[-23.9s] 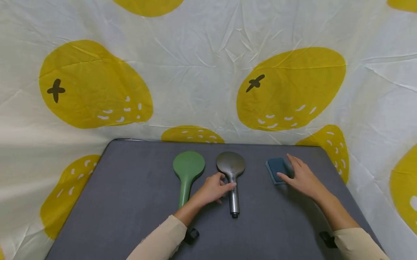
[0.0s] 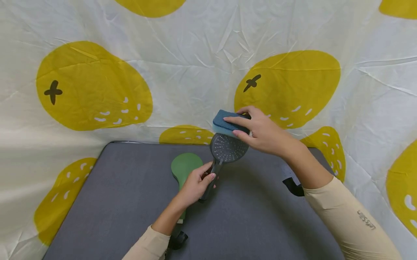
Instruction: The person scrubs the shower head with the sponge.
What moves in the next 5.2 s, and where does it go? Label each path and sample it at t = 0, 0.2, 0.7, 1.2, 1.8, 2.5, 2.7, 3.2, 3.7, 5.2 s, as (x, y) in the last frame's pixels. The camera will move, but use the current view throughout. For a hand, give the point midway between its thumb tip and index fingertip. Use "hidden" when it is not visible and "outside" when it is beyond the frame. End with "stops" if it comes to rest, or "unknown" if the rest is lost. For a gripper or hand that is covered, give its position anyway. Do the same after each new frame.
silver metal shower head: (223, 156) (224, 158) (225, 156) (220, 150) (217, 149) (219, 154) (218, 151) (217, 149) (219, 142) (207, 146)
blue sponge: (230, 124) (223, 128) (234, 125) (246, 130) (245, 134) (241, 128) (239, 130) (228, 141) (219, 153) (235, 143)
left hand: (221, 169) (221, 169) (221, 168) (218, 164) (215, 162) (215, 166) (215, 164) (214, 164) (213, 165) (205, 159)
right hand: (233, 128) (227, 133) (239, 127) (256, 130) (255, 134) (244, 138) (241, 140) (231, 151) (223, 161) (237, 152)

